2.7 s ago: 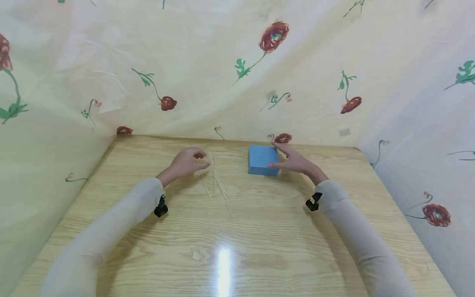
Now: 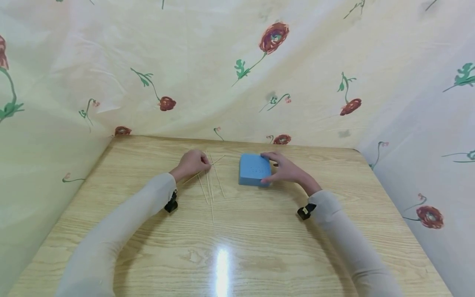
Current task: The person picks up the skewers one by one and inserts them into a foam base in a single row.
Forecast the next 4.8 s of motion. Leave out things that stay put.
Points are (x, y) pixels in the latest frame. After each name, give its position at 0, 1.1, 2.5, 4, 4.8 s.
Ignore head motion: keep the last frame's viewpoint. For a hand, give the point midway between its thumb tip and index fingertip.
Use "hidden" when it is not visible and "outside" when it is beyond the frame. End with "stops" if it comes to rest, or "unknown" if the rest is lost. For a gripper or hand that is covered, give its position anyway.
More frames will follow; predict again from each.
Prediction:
blue foam block: (255, 170) (245, 172) (245, 173) (245, 173) hidden
thin wooden skewer: (202, 171) (202, 162) (208, 149) (226, 130) (228, 134)
left hand: (217, 167) (213, 158) (217, 147) (236, 134) (237, 137)
right hand: (269, 167) (259, 169) stops

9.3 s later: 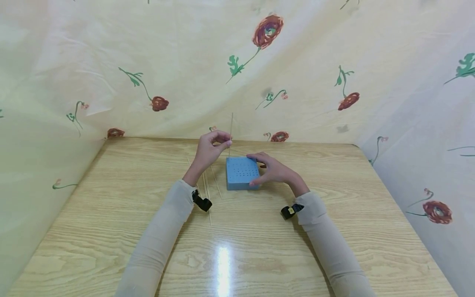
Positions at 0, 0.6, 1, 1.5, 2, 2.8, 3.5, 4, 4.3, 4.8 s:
left hand: (239, 140) (239, 141) (238, 141) (239, 141) (240, 142) (234, 137) (215, 142) (202, 157) (197, 164) (199, 167)

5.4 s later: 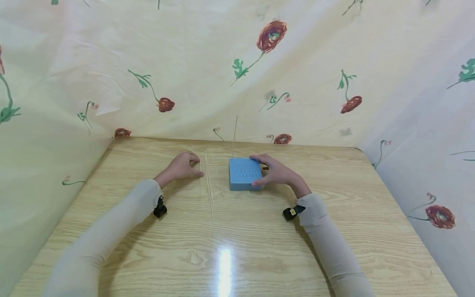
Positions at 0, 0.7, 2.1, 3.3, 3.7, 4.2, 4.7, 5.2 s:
thin wooden skewer: (200, 178) (184, 178) (182, 173) (184, 164) (188, 165) (191, 164) (194, 156) (202, 149)
left hand: (210, 167) (200, 171) (194, 174) (197, 159) (200, 160) (202, 157) (205, 151) (210, 146)

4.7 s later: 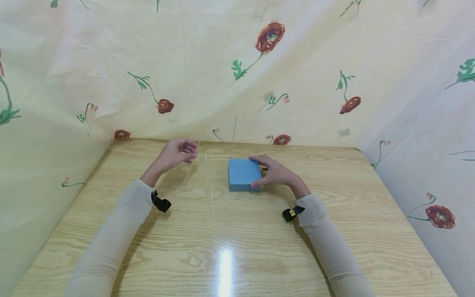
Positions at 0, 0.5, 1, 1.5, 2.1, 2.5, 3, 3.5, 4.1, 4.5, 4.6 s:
thin wooden skewer: (194, 158) (201, 151) (209, 143) (219, 138) (231, 137) (234, 140) stops
left hand: (205, 152) (210, 147) (218, 141) (228, 137) (240, 135) (243, 137) stops

